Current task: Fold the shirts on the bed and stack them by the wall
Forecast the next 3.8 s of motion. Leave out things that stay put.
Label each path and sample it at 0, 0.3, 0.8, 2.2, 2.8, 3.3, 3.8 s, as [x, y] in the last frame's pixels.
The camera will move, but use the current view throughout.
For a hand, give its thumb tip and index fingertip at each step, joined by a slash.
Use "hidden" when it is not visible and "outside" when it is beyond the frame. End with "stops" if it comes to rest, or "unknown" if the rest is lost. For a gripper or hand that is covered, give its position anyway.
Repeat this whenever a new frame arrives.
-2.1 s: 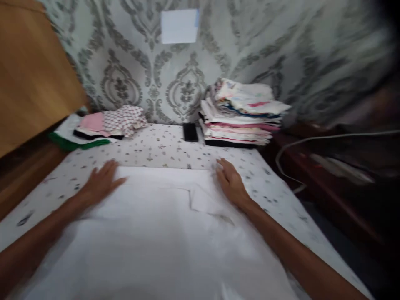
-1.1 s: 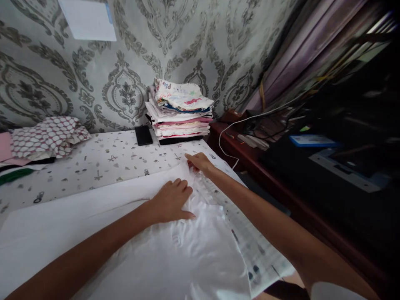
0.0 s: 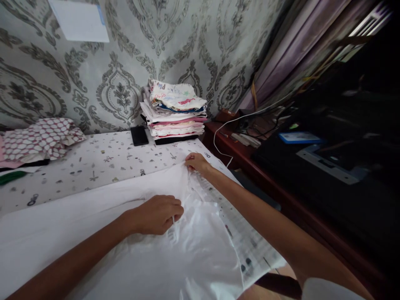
white shirt: [138, 243] [139, 244] [142, 239] [126, 247] [126, 259] [130, 264] [133, 261]
left hand: [167, 216]/[170, 223] [168, 222]/[172, 227] [177, 176]/[184, 172] [82, 208]/[73, 191] [113, 227]/[120, 212] [142, 215]/[145, 221] [143, 211]/[144, 204]
right hand: [185, 165]/[187, 160] [186, 165]/[187, 160] [186, 163]/[186, 159] [159, 184]/[159, 169] [173, 217]/[170, 205] [181, 226]/[177, 231] [155, 213]/[145, 198]

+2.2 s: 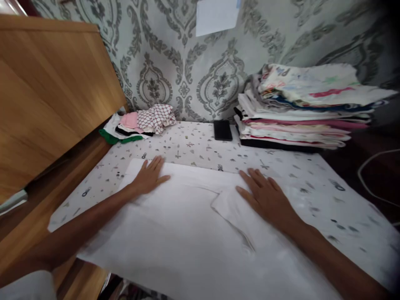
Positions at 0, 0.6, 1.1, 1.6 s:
white shirt: [191, 225] [199, 236] [200, 242] [200, 241]
left hand: [169, 175]/[164, 160] [193, 203]/[199, 194] [219, 209]/[218, 216] [220, 206]/[220, 199]
right hand: [239, 188]/[240, 173] [261, 236]/[257, 219] [270, 253]/[260, 253] [234, 216]/[224, 195]

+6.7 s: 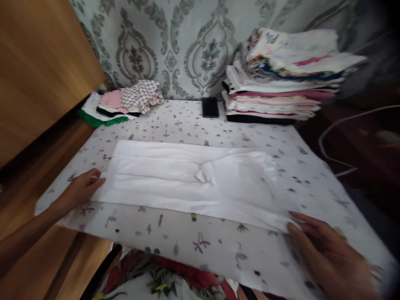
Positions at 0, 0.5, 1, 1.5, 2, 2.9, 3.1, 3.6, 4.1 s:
white shirt: [189, 179] [190, 184] [199, 188] [190, 183] [187, 183] [186, 177] [190, 174] stops
left hand: [106, 180]/[100, 181] [219, 163]/[213, 161] [231, 157]/[229, 158] [226, 156]/[225, 157] [220, 165]/[223, 156] [244, 184]/[246, 168] [247, 184]/[250, 170] [278, 195]/[272, 200] [265, 191]/[272, 187]

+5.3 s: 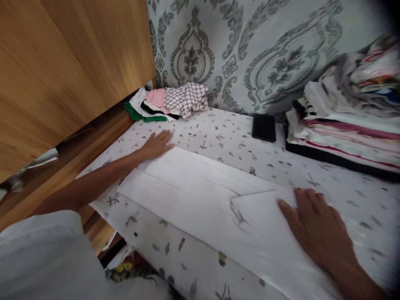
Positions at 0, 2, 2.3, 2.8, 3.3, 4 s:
white shirt: [216, 204] [219, 208] [218, 203] [215, 206] [228, 213] [231, 216]
left hand: [172, 144]/[172, 133] [187, 181]/[194, 162] [282, 244]/[294, 219] [302, 232]/[304, 218] [297, 209]/[294, 212] outside
right hand: [282, 203]/[292, 190] outside outside outside outside outside

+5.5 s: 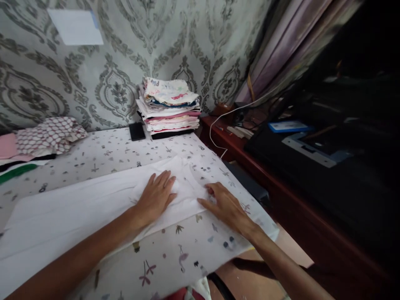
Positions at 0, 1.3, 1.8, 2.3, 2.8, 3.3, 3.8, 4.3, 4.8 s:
white shirt: [112, 212] [95, 218] [83, 221] [80, 226] [78, 229] [79, 227] [83, 228] [85, 230] [85, 222]
left hand: [178, 195]/[178, 182] [130, 155]/[152, 172] [126, 179]/[130, 187] [110, 192]/[124, 181] [101, 202]/[112, 185] [96, 222]/[104, 197] [100, 195]/[107, 180] [101, 186]/[106, 175] [130, 195]/[138, 180]
right hand: [201, 199]/[204, 190] [137, 184]/[137, 172] [124, 187]/[125, 176] [117, 205]/[117, 189] [111, 210]/[112, 192] [109, 207]/[112, 191] [108, 211]/[111, 192] [120, 205]/[122, 191] [138, 193]/[146, 180]

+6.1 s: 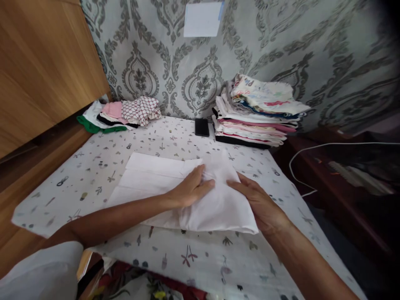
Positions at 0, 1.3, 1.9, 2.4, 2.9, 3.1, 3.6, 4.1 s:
white shirt: [184, 193] [140, 184] [142, 185] [144, 186] [144, 190] [144, 191] [140, 188] [140, 188]
left hand: [214, 180]/[204, 165] [131, 171]/[136, 164] [170, 160]/[171, 158] [174, 154]/[173, 154] [148, 192]/[149, 171] [148, 199]/[151, 176] [143, 204]/[152, 190] [145, 160]/[146, 153]
right hand: [221, 180]/[213, 169] [138, 214]/[131, 212] [135, 229]/[127, 215] [131, 238]/[129, 214] [150, 173]/[150, 160] [140, 166]/[140, 157] [129, 151]/[128, 145] [159, 202]/[166, 195]

